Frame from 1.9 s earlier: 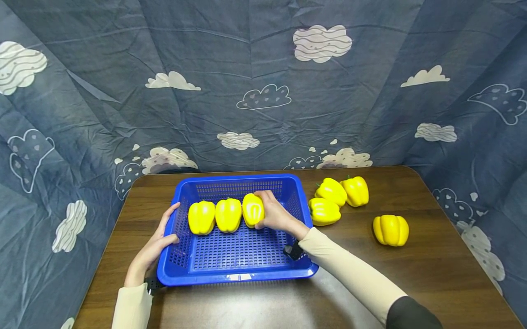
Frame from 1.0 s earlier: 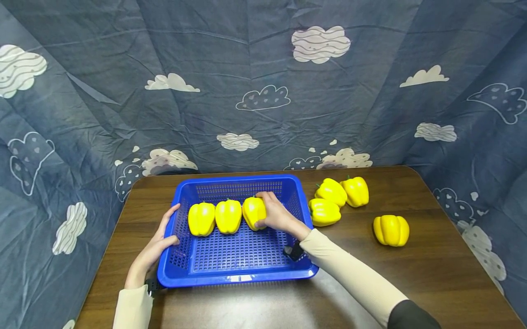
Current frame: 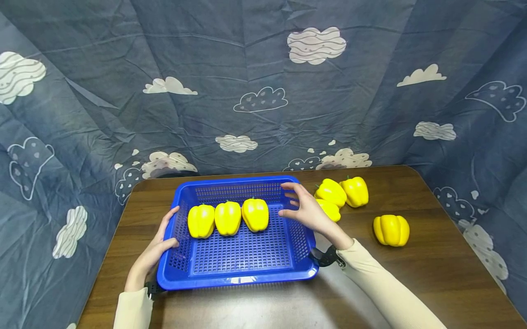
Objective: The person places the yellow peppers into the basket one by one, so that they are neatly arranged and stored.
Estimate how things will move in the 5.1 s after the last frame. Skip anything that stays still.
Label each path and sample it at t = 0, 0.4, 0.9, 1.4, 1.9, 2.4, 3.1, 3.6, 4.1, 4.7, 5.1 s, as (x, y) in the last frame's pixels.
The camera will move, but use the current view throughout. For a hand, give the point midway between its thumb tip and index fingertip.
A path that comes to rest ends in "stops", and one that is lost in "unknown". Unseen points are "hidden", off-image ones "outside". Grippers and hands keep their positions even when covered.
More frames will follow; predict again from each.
yellow bell pepper: (391, 230) (391, 230) (391, 230) (391, 230) (391, 230) (391, 230) (391, 230) (391, 230) (391, 228) (386, 221) (367, 215)
right hand: (288, 198) (307, 203) (332, 209) (369, 213) (389, 218) (401, 222) (405, 226) (402, 226) (402, 226) (398, 218) (379, 213)

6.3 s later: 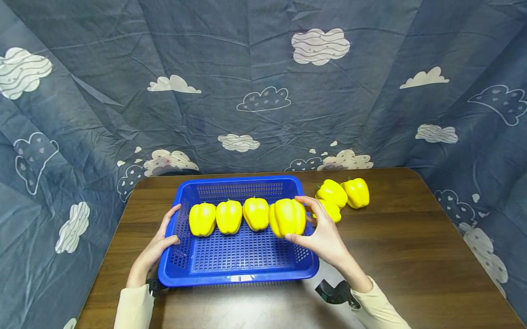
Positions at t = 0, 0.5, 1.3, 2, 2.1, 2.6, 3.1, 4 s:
yellow bell pepper: (287, 218) (255, 228) (216, 243) (202, 248) (201, 249) (198, 254) (199, 258) (201, 257)
right hand: (298, 216) (265, 225) (226, 240) (211, 244) (210, 245) (208, 250) (211, 251) (230, 239)

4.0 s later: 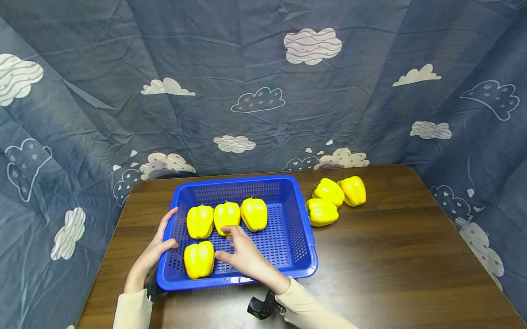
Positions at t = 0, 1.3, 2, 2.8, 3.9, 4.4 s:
right hand: (227, 240) (299, 209) (333, 209) (336, 225) (333, 212) (330, 213)

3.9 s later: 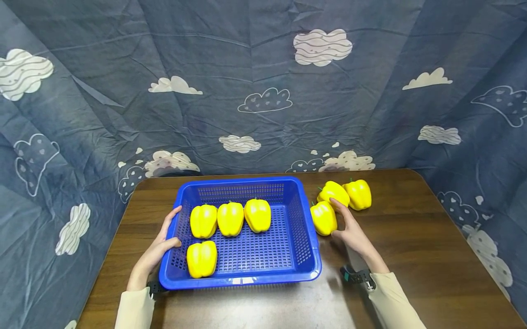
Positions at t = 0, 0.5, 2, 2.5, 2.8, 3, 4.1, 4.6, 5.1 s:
yellow bell pepper: (324, 218) (323, 219) (333, 208) (317, 207) (302, 213) (292, 218) (240, 242) (233, 247) (231, 252)
right hand: (338, 215) (334, 216) (344, 209) (330, 206) (315, 211) (305, 216) (252, 238) (245, 244) (242, 248)

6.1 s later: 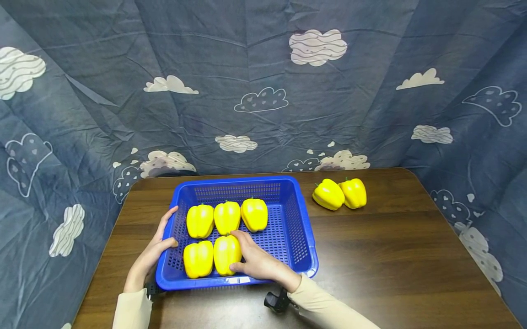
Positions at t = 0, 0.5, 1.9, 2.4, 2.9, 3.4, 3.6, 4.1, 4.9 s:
right hand: (239, 247) (242, 244) (311, 209) (331, 202) (354, 197) (366, 193) (367, 192) (362, 192) (360, 196)

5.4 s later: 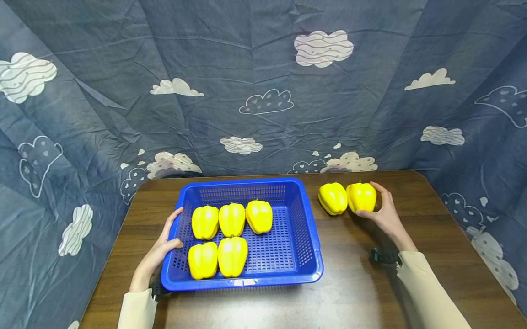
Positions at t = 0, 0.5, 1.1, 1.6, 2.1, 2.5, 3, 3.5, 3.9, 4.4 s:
yellow bell pepper: (361, 198) (362, 194) (348, 192) (329, 195) (308, 204) (296, 215) (277, 235) (267, 244) (264, 247) (262, 254)
right hand: (371, 197) (372, 192) (360, 191) (341, 193) (319, 201) (306, 212) (285, 231) (275, 241) (273, 244) (272, 247)

